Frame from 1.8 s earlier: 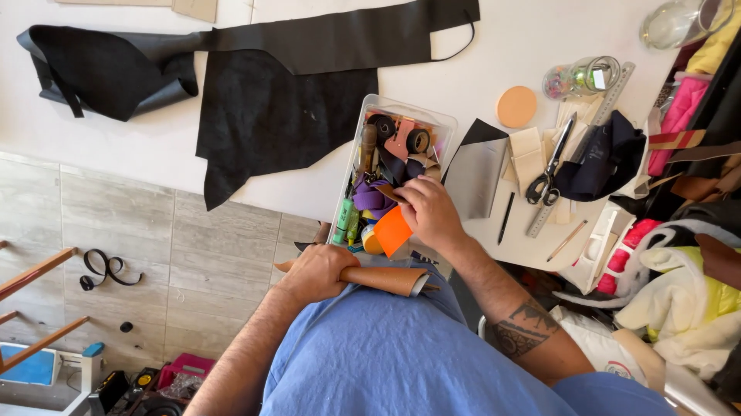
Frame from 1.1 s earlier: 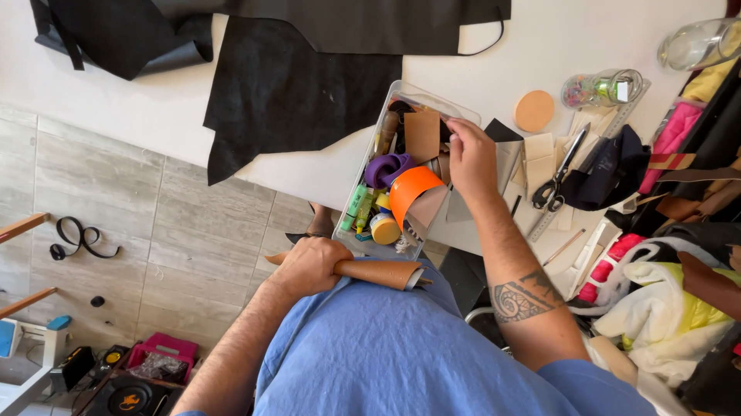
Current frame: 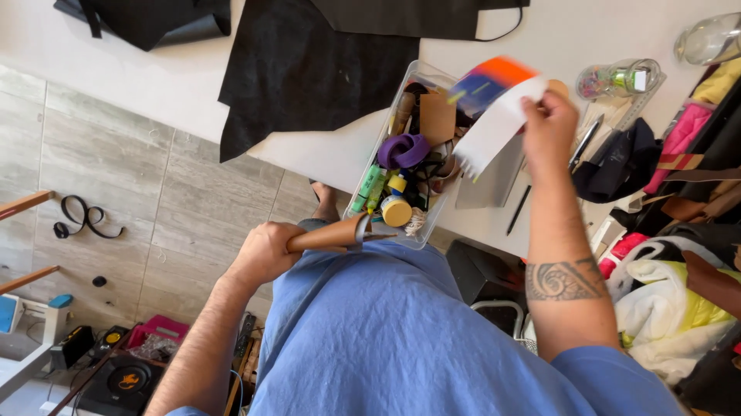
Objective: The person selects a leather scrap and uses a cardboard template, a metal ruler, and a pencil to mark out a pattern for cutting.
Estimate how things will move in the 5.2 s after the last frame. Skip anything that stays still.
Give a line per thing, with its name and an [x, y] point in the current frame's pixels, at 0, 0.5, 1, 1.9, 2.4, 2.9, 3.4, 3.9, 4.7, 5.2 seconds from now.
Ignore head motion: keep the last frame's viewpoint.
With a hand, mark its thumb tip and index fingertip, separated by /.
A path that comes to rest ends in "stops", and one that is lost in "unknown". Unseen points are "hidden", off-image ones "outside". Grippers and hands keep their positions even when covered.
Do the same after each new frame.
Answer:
bundle of tan leather pieces: [328, 237] [290, 203] [305, 204] [289, 196] stops
orange and blue card strip: [496, 98] [514, 57] stops
coiled purple strap: [403, 151] [403, 151] [400, 147] [451, 116] stops
small brown leather rectangle: [437, 117] [437, 117] [437, 117] [464, 94] [470, 99] stops
left hand: [298, 254]/[305, 243] [283, 230]/[275, 231] [294, 228]/[286, 227] [277, 225]/[270, 225] [280, 218]/[273, 219] [280, 219]/[273, 219] stops
right hand: [525, 98]/[524, 99] [493, 120]/[495, 113] [412, 154]/[405, 133] [459, 127]/[469, 106] [379, 186]/[379, 172] [389, 175]/[385, 169] [402, 141]/[402, 134] [360, 191]/[368, 178] [368, 205]/[366, 195] [382, 199]/[383, 196]

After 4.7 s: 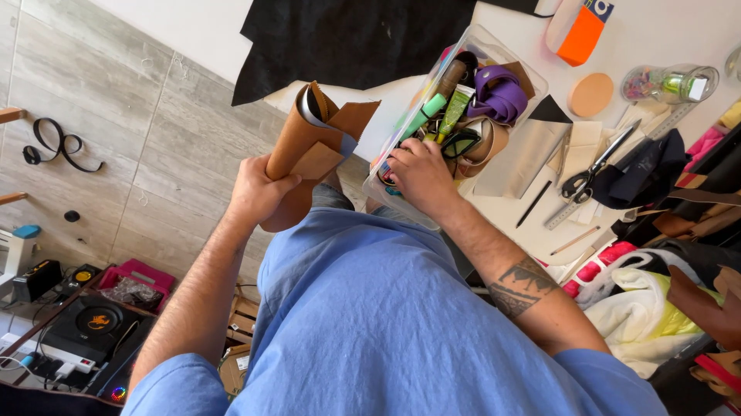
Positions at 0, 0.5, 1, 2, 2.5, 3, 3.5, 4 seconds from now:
bundle of tan leather pieces: [310, 150] [309, 150] [309, 148] [335, 131] [338, 124] [334, 130] [339, 132] [332, 132]
round black tin: hidden [402, 164] [421, 134] [418, 141] stops
left hand: [294, 181]/[287, 176] [291, 181]/[285, 175] [293, 179]/[287, 174] [316, 157]/[305, 153] [319, 148]/[308, 140] [314, 151]/[305, 145] [322, 153]/[309, 149] [316, 156]/[304, 152]
right hand: [389, 176]/[390, 165] [407, 172]/[408, 169] [426, 130]/[435, 121] [386, 226]/[400, 199] [427, 202]/[438, 190] [436, 159]/[482, 141] [459, 145]/[503, 138] [474, 147]/[499, 131]

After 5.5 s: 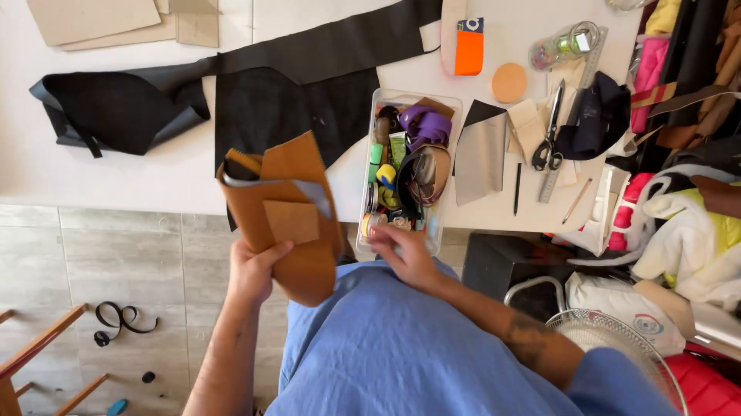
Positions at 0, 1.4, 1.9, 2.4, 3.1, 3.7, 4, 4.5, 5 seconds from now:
clear plastic storage bin: [409, 171] [409, 171] [409, 171] [409, 171] [409, 171] [385, 174] [403, 171] [454, 224] [643, 276]
bundle of tan leather pieces: [287, 217] [419, 182] [419, 183] [414, 182] [407, 183] [406, 190] [416, 191] [468, 241] [655, 299]
orange and blue card strip: [467, 49] [467, 49] [467, 49] [469, 49] [440, 189] [407, 179] [412, 182] [472, 230] [684, 295]
left hand: [294, 243]/[285, 236] [392, 191]/[373, 162] [397, 195]/[378, 157] [386, 211]/[365, 179] [373, 193]/[354, 170] [385, 195]/[351, 168] [395, 192]/[359, 173] [444, 226]/[423, 213] [635, 271]/[619, 250]
right hand: [372, 245]/[367, 227] [448, 181]/[460, 168] [435, 168]/[455, 151] [463, 65]/[476, 53] [431, 166]/[445, 154] [426, 190]/[436, 184] [435, 194]/[444, 196] [478, 233]/[487, 244] [650, 300]/[642, 315]

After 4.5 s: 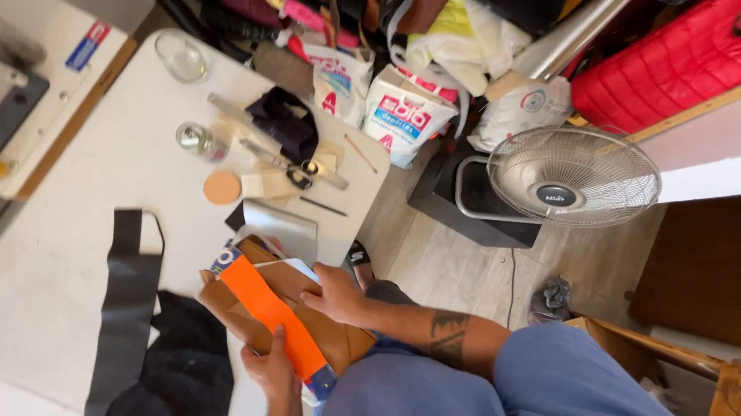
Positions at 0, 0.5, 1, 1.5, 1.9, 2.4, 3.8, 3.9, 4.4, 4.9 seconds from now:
clear plastic storage bin: [281, 314] [415, 151] outside hidden hidden hidden hidden hidden hidden hidden
bundle of tan leather pieces: [295, 314] [419, 167] outside outside outside outside outside hidden hidden hidden
orange and blue card strip: [274, 318] [415, 151] outside outside outside outside outside outside hidden hidden
left hand: [277, 326]/[262, 336] [392, 170]/[372, 172] [533, 11]/outside outside [443, 26]/[437, 19] [418, 138]/[415, 134] [376, 226]/[368, 221] [374, 240]/[367, 234] [336, 316]/[330, 310] [405, 392]/[398, 390]
right hand: [301, 293]/[319, 286] [431, 161]/[447, 169] [558, 4]/[570, 17] [559, 2]/[563, 10] outside/[566, 6] outside [519, 7]/outside [497, 10]/outside [384, 214]/[370, 202] [310, 249]/[298, 252]

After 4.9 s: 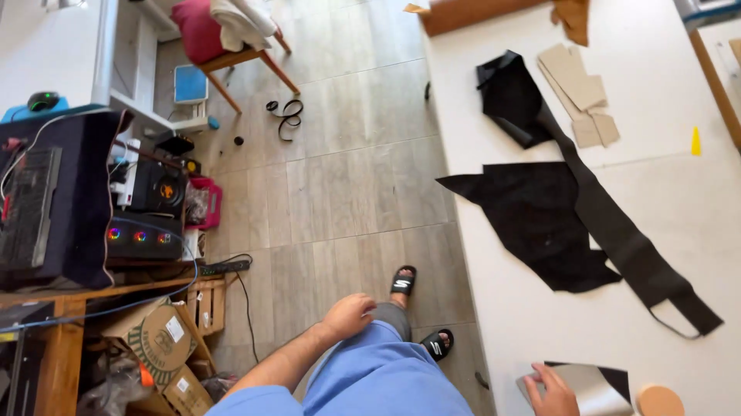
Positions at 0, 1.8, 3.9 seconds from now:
wooden chair with red cushion and draped cloth: [226, 35] outside outside
left hand: [368, 317]/[373, 311] outside outside
right hand: [527, 377]/[532, 365] [405, 55]/[410, 54] [314, 224]/[315, 230]

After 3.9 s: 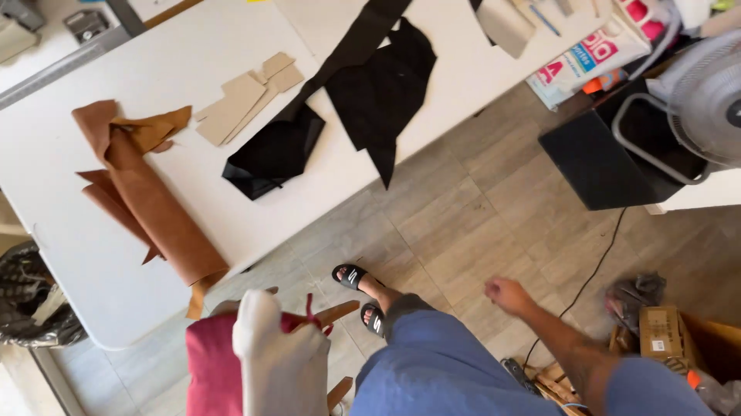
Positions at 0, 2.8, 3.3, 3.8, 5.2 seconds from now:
wooden chair with red cushion and draped cloth: [261, 358] [392, 169] hidden hidden hidden
long tapered cardboard template: [229, 109] [229, 109] [229, 109] [229, 109] [278, 83]
left hand: [301, 329]/[283, 333] [360, 146]/[345, 127] [352, 141]/[339, 124] [367, 172]/[357, 143] [296, 90]/[256, 67]

